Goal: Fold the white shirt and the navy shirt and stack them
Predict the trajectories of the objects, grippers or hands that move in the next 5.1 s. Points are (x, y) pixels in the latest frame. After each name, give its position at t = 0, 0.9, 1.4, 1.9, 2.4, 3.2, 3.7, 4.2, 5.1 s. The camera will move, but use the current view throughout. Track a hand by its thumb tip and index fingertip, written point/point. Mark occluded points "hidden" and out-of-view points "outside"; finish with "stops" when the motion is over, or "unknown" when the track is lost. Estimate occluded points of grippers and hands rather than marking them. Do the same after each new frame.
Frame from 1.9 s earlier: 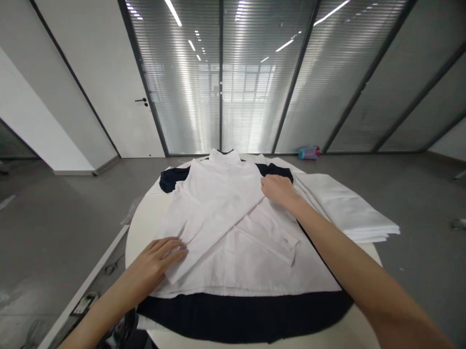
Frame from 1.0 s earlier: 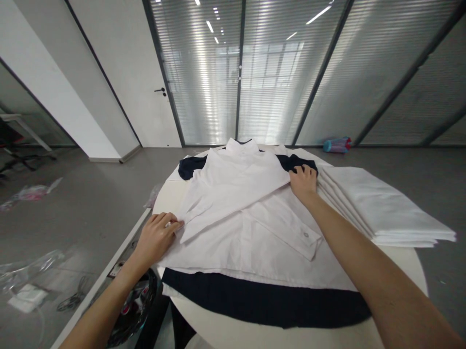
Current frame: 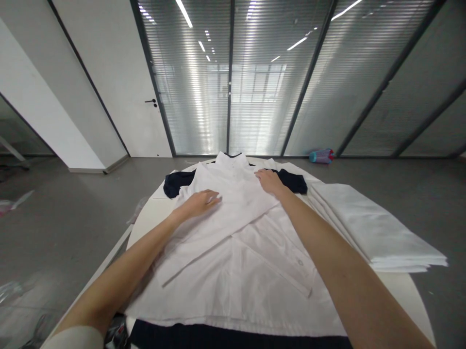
left hand: (220, 199)/(219, 198) (213, 202)/(211, 191) unknown
right hand: (259, 176)/(253, 174) (247, 171)/(254, 164) (246, 185)/(251, 177) (240, 175)/(232, 179) (283, 169)/(268, 170) (288, 168)/(271, 163) (289, 167)/(269, 162) (288, 167)/(271, 163) (267, 164)/(256, 176)

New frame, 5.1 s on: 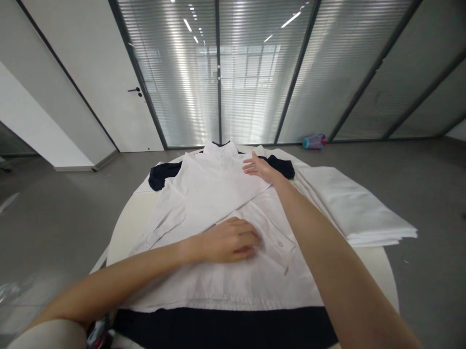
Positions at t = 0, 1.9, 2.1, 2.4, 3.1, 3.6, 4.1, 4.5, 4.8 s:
white long-sleeved shirt: (221, 219) (215, 223) (213, 222) (212, 221) (211, 220) (221, 219) (219, 222) stops
left hand: (255, 254)/(263, 253) (267, 273)/(255, 279) (250, 271)/(239, 276) (237, 271)/(230, 274) (237, 270)/(243, 262) (263, 265)/(273, 275) (204, 160)/(207, 149) (205, 162)/(206, 162) (214, 160)/(216, 154)
right hand: (253, 150)/(243, 163) (254, 160)/(260, 159) (252, 159)/(258, 155) (247, 155)/(249, 150) (227, 147)/(233, 138) (226, 149)/(229, 142) (233, 165)/(232, 157) (234, 165)/(231, 164) (218, 161)/(221, 154)

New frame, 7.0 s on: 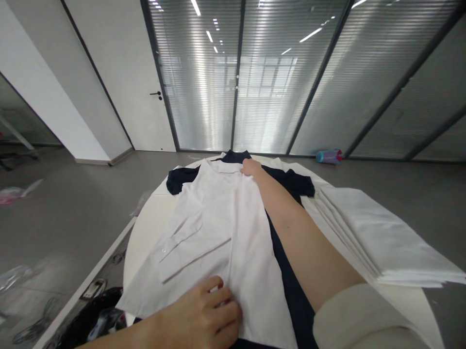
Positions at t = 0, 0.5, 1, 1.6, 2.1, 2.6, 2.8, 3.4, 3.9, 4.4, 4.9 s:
white long-sleeved shirt: (220, 238) (220, 237) (221, 236) (222, 237) (215, 233) (214, 231) (214, 231) (215, 231) (215, 230) (215, 230) (215, 234)
left hand: (238, 320)/(227, 328) (227, 322)/(217, 328) (291, 285)/(288, 244) (301, 336)/(309, 287) (301, 339)/(306, 295) (301, 325)/(309, 307) (302, 332)/(308, 300) (300, 336)/(311, 293) (301, 335)/(310, 303) (302, 337)/(305, 299) outside/(316, 316)
right hand: (241, 171)/(243, 165) (239, 167)/(243, 168) (243, 157)/(244, 169) (266, 178)/(250, 188) (242, 165)/(248, 166) (236, 162)/(235, 162) (236, 162)/(235, 161) (249, 164)/(251, 163) (253, 159)/(244, 157) (266, 158)/(251, 156) (266, 167)/(245, 169)

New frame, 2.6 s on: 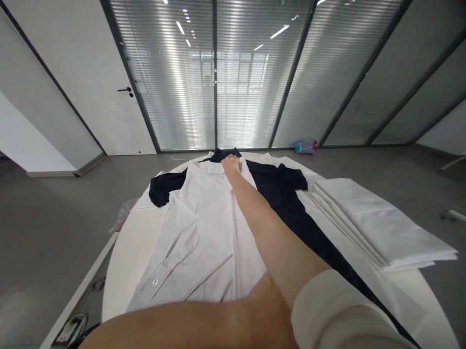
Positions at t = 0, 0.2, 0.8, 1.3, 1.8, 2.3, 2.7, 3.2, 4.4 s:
white long-sleeved shirt: (213, 242) (212, 242) (213, 242) (213, 241) (213, 240) (215, 248) (220, 254) (229, 250) (229, 248)
left hand: (327, 342)/(330, 316) outside/(327, 308) outside/(329, 300) outside/(330, 312) outside/(324, 307) outside/(339, 327) unknown
right hand: (227, 161)/(225, 161) (226, 161)/(225, 159) (240, 162)/(242, 160) (244, 156)/(233, 154) (257, 153)/(241, 153) (259, 163)/(238, 168) (270, 216)/(245, 239) (281, 266)/(253, 293) (286, 265)/(258, 302)

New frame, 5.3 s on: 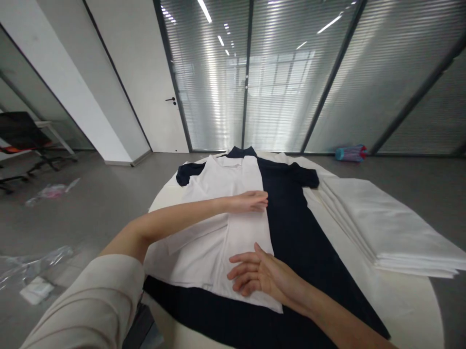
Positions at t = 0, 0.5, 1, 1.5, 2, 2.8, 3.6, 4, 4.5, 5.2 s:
white long-sleeved shirt: (222, 223) (217, 218) (218, 219) (217, 221) (226, 216) (231, 225) (235, 223) (233, 223) (234, 224) (236, 221)
left hand: (269, 194)/(271, 197) (187, 190)/(186, 190) (183, 199)/(183, 194) (185, 185)/(186, 181) (207, 166)/(208, 163) (242, 166)/(241, 165) (245, 161)/(243, 164) (255, 193)/(257, 183) (247, 164)/(243, 159) (224, 170)/(227, 164)
right hand: (251, 238)/(231, 261) (230, 301)/(221, 295) (129, 265)/(134, 271) (137, 250)/(145, 254) (159, 255)/(169, 260) (240, 287)/(232, 288) (236, 303)/(237, 297) (235, 306)/(235, 297) (233, 305)/(232, 296) (195, 241)/(202, 215)

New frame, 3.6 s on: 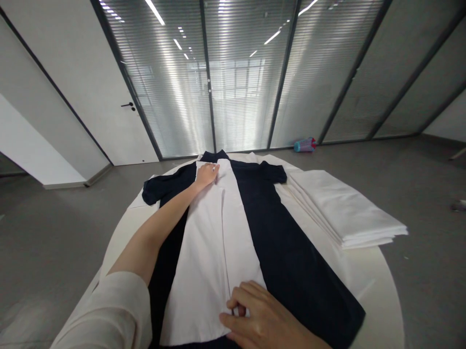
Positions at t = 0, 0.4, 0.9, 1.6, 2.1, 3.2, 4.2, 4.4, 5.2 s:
left hand: (218, 167)/(217, 170) (232, 199)/(233, 187) (220, 169)/(216, 164) (197, 179)/(200, 172) (197, 166)/(196, 168) (226, 179)/(219, 172) (183, 209)/(187, 207) (181, 209)/(184, 209) (189, 221)/(192, 219)
right hand: (229, 335)/(229, 328) (228, 340)/(226, 329) (226, 338)/(224, 327) (172, 274)/(177, 237) (175, 277)/(177, 239) (174, 283)/(176, 240) (233, 255)/(230, 253) (241, 242)/(236, 240) (243, 246)/(237, 238)

